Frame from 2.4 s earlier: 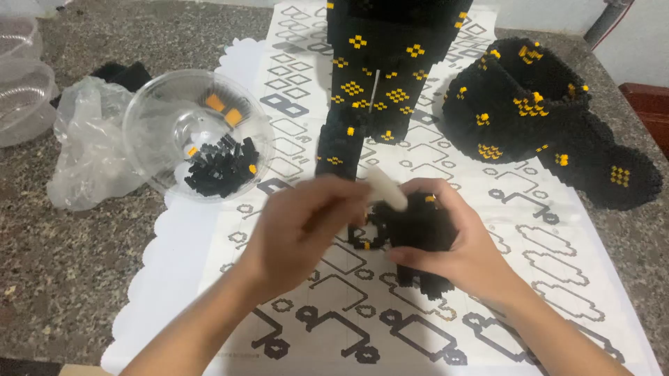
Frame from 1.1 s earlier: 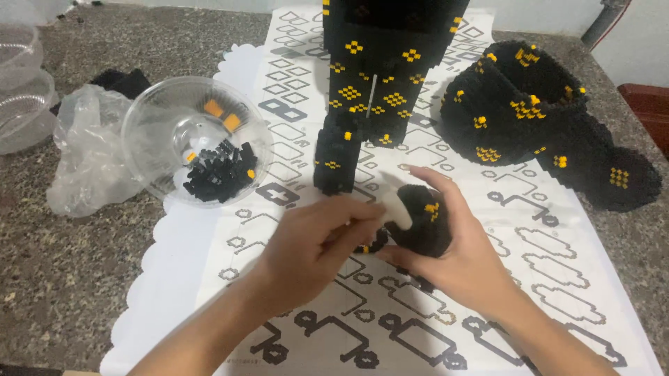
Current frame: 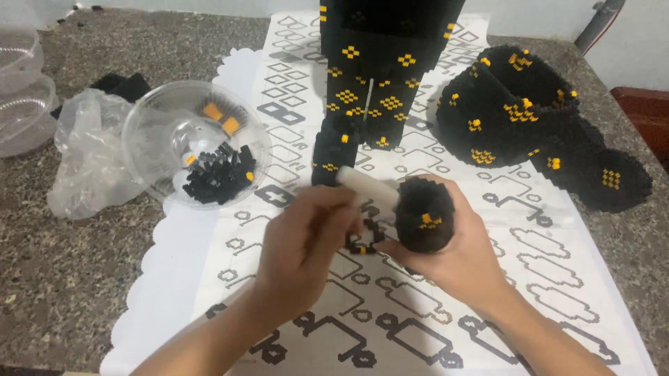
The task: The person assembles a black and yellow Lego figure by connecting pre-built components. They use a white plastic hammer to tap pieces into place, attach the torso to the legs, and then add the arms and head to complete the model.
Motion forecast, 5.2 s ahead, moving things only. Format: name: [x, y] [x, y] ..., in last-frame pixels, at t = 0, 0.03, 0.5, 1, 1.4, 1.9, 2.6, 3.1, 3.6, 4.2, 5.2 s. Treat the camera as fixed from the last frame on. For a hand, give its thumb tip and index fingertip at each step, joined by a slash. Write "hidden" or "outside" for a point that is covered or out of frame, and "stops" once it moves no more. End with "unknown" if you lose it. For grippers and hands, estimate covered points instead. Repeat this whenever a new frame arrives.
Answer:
small white plastic hammer: [368, 188] [366, 189] [384, 205] [374, 203] [392, 211] [390, 204] [392, 203] [401, 237] [374, 195] [383, 205] [385, 215]
black and yellow brick arm: [424, 215] [424, 216] [423, 217] [415, 226] [427, 220] [419, 220] [404, 228] [415, 243] [418, 220] [416, 223] [413, 231]
left hand: [342, 213]/[351, 203] [351, 220]/[360, 210] [357, 230]/[367, 234] [352, 227]/[356, 208] [373, 235]/[381, 225] [371, 227]/[373, 231] [412, 266]/[384, 212] [403, 265]/[390, 252] [359, 216]/[366, 179] [371, 218]/[389, 213] [373, 230]/[389, 216]
right hand: [381, 246]/[408, 187] [381, 247]/[408, 188] [381, 246]/[415, 184] [380, 253]/[396, 193] [387, 241]/[419, 192] [391, 241]/[419, 185] [396, 258]/[413, 180] [383, 286]/[380, 209] [386, 244]/[410, 196] [389, 248]/[405, 205] [390, 254]/[402, 207]

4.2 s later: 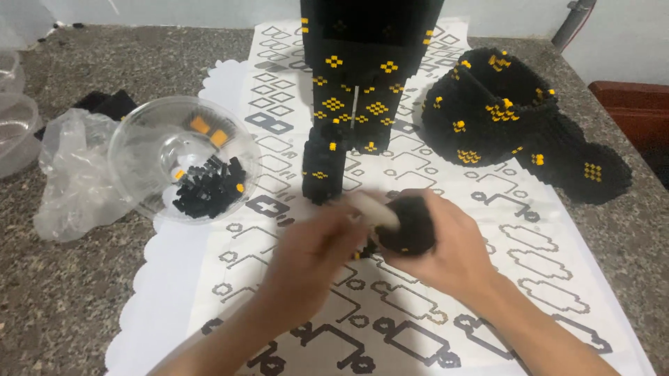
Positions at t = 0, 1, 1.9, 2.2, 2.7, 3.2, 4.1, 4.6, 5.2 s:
small white plastic hammer: [374, 210] [377, 220] [398, 241] [374, 217] [382, 219] [182, 123] [276, 139] [302, 150] [368, 191]
black and yellow brick arm: [409, 226] [405, 233] [406, 225] [404, 230] [404, 231] [430, 197] [440, 192] [418, 201] [411, 203]
left hand: [364, 223]/[381, 217] [365, 236]/[381, 221] [386, 255]/[403, 239] [362, 233]/[382, 202] [372, 237]/[390, 227] [192, 142]/[220, 131] [276, 154]/[300, 157] [301, 165]/[320, 168] [355, 206]/[357, 232]
right hand: [383, 251]/[397, 207] [384, 257]/[394, 210] [393, 253]/[394, 207] [383, 252]/[394, 207] [384, 259]/[392, 207] [390, 214]/[416, 188] [398, 218]/[437, 160] [386, 232]/[414, 177] [387, 227]/[404, 188]

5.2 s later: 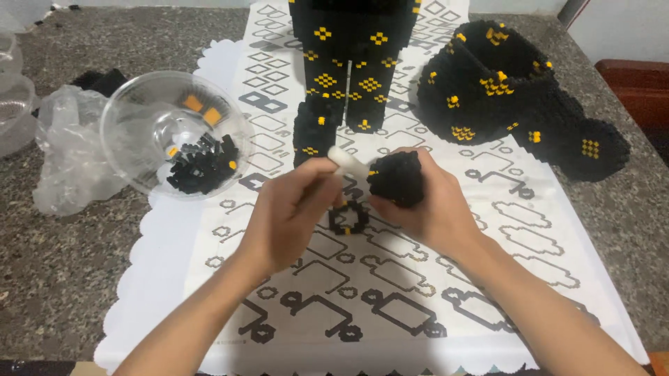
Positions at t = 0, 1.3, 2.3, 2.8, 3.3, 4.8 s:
small white plastic hammer: [349, 163] [329, 146] [360, 157] [336, 145] [365, 177] [307, 135]
black and yellow brick arm: [397, 179] [385, 189] [389, 201] [392, 178] [396, 183] [365, 200]
left hand: [336, 178]/[339, 205] [323, 174]/[338, 135] [349, 191]/[360, 177] [315, 174]/[326, 157] [346, 198]/[351, 193] [328, 172]/[323, 162]
right hand: [373, 203]/[390, 164] [365, 217]/[372, 173] [365, 232]/[370, 195] [371, 200]/[380, 163] [365, 212]/[384, 158] [384, 179]/[361, 167]

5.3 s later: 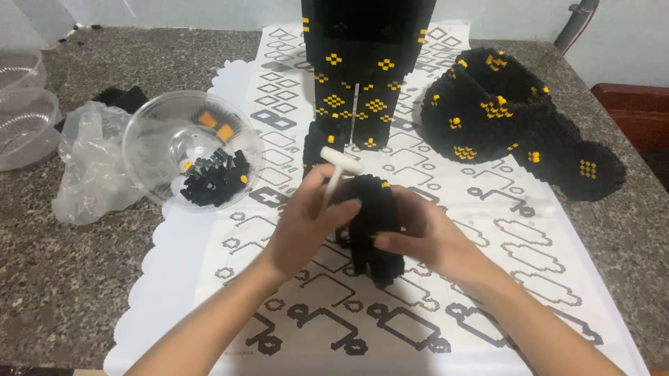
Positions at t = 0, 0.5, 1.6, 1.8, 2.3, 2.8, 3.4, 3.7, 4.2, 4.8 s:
small white plastic hammer: [342, 161] [339, 162] [353, 175] [359, 184] [253, 137] [319, 156] [331, 177] [330, 176] [349, 190] [323, 168]
black and yellow brick arm: [374, 226] [396, 215] [400, 198] [402, 196] [412, 189] [414, 199] [419, 198] [405, 204] [398, 208] [423, 212]
left hand: [360, 204]/[354, 183] [332, 184]/[351, 168] [344, 191]/[362, 202] [347, 194]/[357, 207] [261, 152]/[276, 151] [317, 171]/[322, 166] [329, 184]/[321, 197] [336, 175]/[331, 188] [343, 191]/[354, 199] [323, 176]/[333, 193]
right hand: [373, 239]/[367, 203] [373, 220]/[371, 193] [373, 229]/[386, 176] [375, 227]/[391, 175] [381, 199]/[404, 166] [429, 181]/[394, 180] [445, 175]/[401, 171] [421, 202]/[386, 186] [384, 234]/[380, 194] [447, 210]/[385, 197]

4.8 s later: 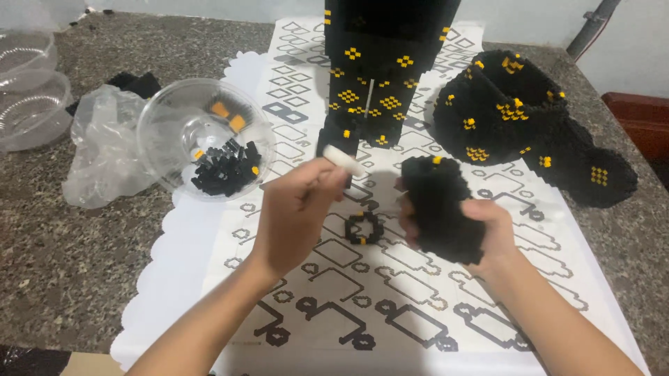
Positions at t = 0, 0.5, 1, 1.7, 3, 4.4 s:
small white plastic hammer: [343, 161] [343, 199] [334, 213] hidden hidden hidden
black and yellow brick arm: [441, 209] [459, 211] [419, 193] [421, 187] [416, 187] [408, 193]
small black and yellow brick ring: [363, 229] [363, 229] [363, 229] [368, 226] [368, 224] [361, 162]
left hand: [344, 168]/[351, 186] [345, 204]/[343, 195] [328, 220]/[335, 204] [366, 245]/[366, 205] [360, 239]/[364, 221] [350, 178]/[356, 178]
right hand: [466, 207]/[403, 193] [495, 217]/[403, 181] [415, 215]/[408, 178] [405, 212]/[418, 168] [400, 211]/[414, 164] [395, 215]/[403, 171]

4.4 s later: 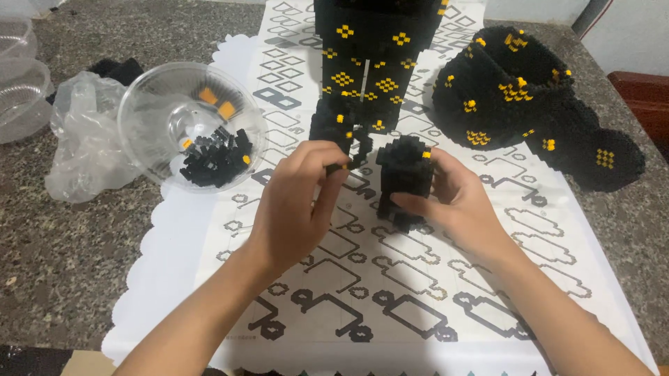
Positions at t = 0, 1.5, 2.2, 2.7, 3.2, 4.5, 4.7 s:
black and yellow brick arm: [405, 181] [397, 198] [398, 208] [397, 205] [406, 195] stops
small black and yellow brick ring: [353, 148] [368, 159] [379, 167] [379, 174] stops
left hand: [342, 166]/[349, 165] [356, 183]/[369, 169] [367, 192]/[378, 175] [367, 193]/[377, 184] [364, 192]/[372, 186] stops
right hand: [392, 204]/[399, 157] [388, 226]/[389, 165] [387, 231]/[383, 178] [386, 233]/[386, 169] [387, 231]/[397, 161] [380, 225]/[391, 161] [380, 227]/[393, 162]

